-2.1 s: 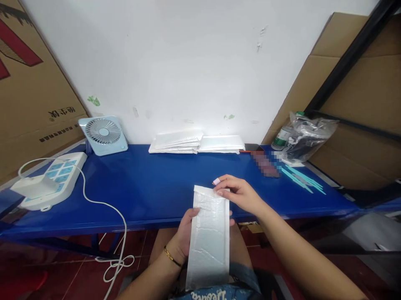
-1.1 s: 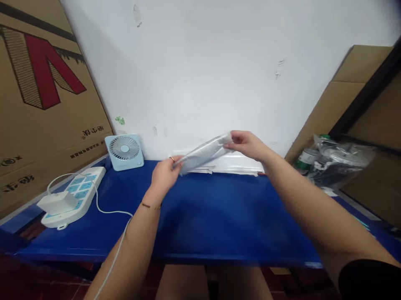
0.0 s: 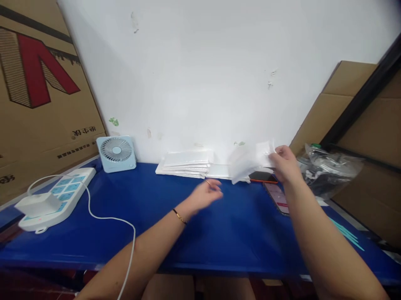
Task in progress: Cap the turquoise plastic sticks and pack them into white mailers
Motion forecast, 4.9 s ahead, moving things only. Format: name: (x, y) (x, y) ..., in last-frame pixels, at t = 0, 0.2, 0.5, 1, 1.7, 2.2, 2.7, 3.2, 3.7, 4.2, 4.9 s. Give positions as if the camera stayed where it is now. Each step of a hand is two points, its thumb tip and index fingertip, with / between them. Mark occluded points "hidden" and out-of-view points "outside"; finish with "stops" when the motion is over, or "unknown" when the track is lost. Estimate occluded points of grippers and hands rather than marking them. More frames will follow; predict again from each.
white bubble mailer: (252, 160) (242, 169) (224, 185) (217, 171) (183, 150) (173, 176) (194, 157) (197, 168) (186, 173) (176, 177) (160, 182)
left hand: (220, 193)/(220, 182) (251, 215)/(253, 201) (217, 172)/(212, 158) (219, 148)/(210, 141) (189, 130)/(185, 124) (198, 178)/(195, 161) (185, 137)/(182, 135) (178, 150)/(175, 149) (169, 159)/(169, 158) unknown

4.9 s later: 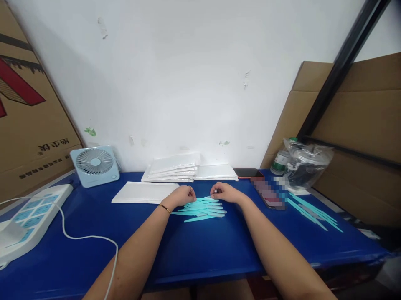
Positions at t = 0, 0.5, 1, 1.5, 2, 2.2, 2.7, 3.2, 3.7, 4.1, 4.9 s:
turquoise plastic stick: (202, 198) (202, 190) (201, 192) hidden hidden hidden hidden hidden hidden hidden hidden
turquoise plastic stick: hidden hidden hidden hidden (205, 201) (205, 193) (201, 193) hidden hidden hidden hidden
turquoise plastic stick: hidden hidden hidden hidden hidden hidden hidden (207, 202) (204, 204) (199, 195) hidden
left hand: (194, 199)/(194, 201) (196, 192)/(194, 193) (198, 197)/(196, 198) (196, 194)/(195, 195) (202, 199)/(199, 200) (199, 193)/(197, 195) (197, 192)/(195, 193) (203, 201)/(200, 202) (204, 209)/(199, 207) (201, 197)/(198, 195) (204, 209)/(201, 204)
right hand: (212, 196)/(211, 195) (216, 190)/(217, 192) (214, 196)/(216, 196) (217, 190)/(217, 191) (214, 200)/(216, 200) (217, 195)/(219, 195) (218, 194)/(220, 193) (217, 202)/(219, 201) (211, 205)/(212, 204) (218, 198)/(220, 196) (217, 200)/(218, 199)

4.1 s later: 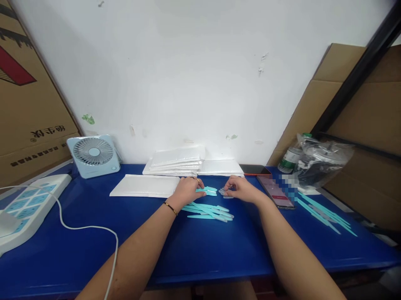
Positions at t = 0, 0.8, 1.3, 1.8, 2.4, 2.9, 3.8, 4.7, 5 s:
turquoise plastic stick: hidden hidden hidden hidden (205, 204) (206, 196) hidden hidden hidden
turquoise plastic stick: hidden hidden hidden hidden hidden (208, 219) (204, 202) hidden hidden
turquoise plastic stick: hidden hidden hidden hidden hidden (204, 221) (202, 228) (203, 207) (203, 207)
left hand: (206, 193)/(203, 190) (209, 206)/(206, 200) (207, 194)/(203, 190) (208, 199)/(206, 201) (204, 205)/(201, 204) (202, 197)/(201, 195) (201, 197)/(200, 196) (200, 198)/(200, 197) (199, 193)/(200, 195)
right hand: (224, 195)/(226, 193) (224, 197)/(224, 196) (224, 195)/(225, 194) (225, 203)/(226, 202) (212, 213)/(212, 211) (226, 197)/(226, 194) (223, 221)/(221, 213) (231, 193)/(227, 194) (227, 197)/(225, 197)

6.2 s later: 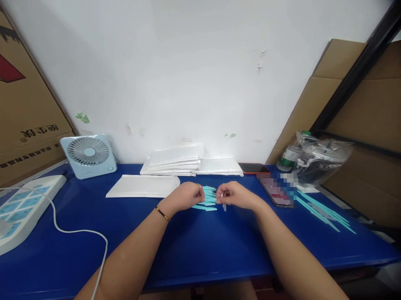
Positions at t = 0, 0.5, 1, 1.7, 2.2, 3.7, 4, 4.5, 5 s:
left hand: (202, 199)/(202, 201) (217, 218)/(211, 195) (203, 187)/(203, 183) (198, 186)/(197, 186) (198, 186)/(198, 186) (200, 190)/(198, 190) (200, 185)/(200, 186) (201, 187)/(202, 187) (197, 190)/(198, 191)
right hand: (218, 203)/(218, 201) (231, 184)/(224, 184) (224, 185)/(222, 181) (219, 182)/(217, 184) (217, 186)/(216, 184) (219, 192)/(218, 191) (218, 188)/(216, 185) (217, 187)/(215, 184) (226, 184)/(227, 184)

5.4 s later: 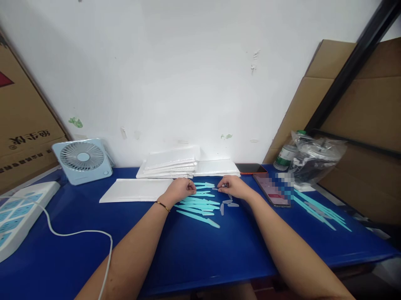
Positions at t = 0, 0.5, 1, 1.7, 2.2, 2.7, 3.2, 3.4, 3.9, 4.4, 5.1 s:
turquoise plastic stick: hidden hidden hidden hidden hidden (205, 201) (205, 195) (205, 195) (206, 193) (207, 193) hidden
clear plastic cap: (233, 205) (233, 205) (233, 205) (233, 205) (233, 205) (233, 205) (233, 205) (233, 205) (233, 205) (228, 197) (215, 194)
left hand: (195, 192)/(195, 193) (195, 192)/(195, 193) (198, 191)/(198, 192) (200, 195)/(197, 196) (200, 191)/(199, 193) (202, 202)/(198, 202) (200, 194)/(198, 195) (200, 194)/(198, 195) (201, 192)/(198, 192) (201, 198)/(199, 198) (204, 197)/(201, 197)
right hand: (220, 190)/(218, 190) (218, 190)/(218, 190) (211, 190)/(211, 191) (226, 195)/(225, 196) (216, 190)/(214, 191) (226, 201)/(226, 200) (221, 196)/(219, 194) (221, 197)/(220, 196) (225, 198)/(220, 195) (228, 199)/(226, 197) (215, 196)/(214, 195)

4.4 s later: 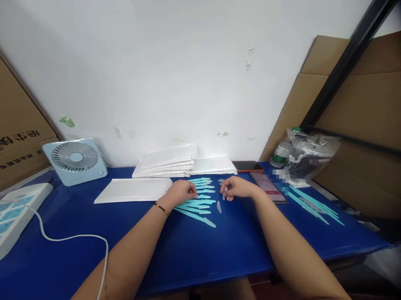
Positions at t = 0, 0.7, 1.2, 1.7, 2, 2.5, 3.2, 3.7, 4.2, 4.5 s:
turquoise plastic stick: hidden hidden (203, 202) (202, 194) (203, 193) (204, 192) hidden hidden hidden hidden
clear plastic cap: (224, 195) (211, 192) hidden hidden hidden hidden hidden hidden hidden hidden
clear plastic cap: (219, 207) (219, 207) (219, 208) (216, 193) (218, 193) hidden hidden hidden hidden hidden
left hand: (198, 196)/(195, 197) (200, 195)/(197, 195) (201, 207)/(198, 202) (199, 196)/(196, 196) (199, 196)/(196, 196) (201, 192)/(199, 193) (198, 209)/(196, 204) (197, 198)/(194, 198) stops
right hand: (224, 197)/(222, 195) (212, 194)/(210, 193) (224, 209)/(219, 206) (218, 197)/(216, 193) (220, 195)/(217, 194) (220, 182)/(218, 182) (230, 185)/(230, 185) (215, 198)/(215, 198) (216, 196)/(214, 196) (209, 195)/(208, 196)

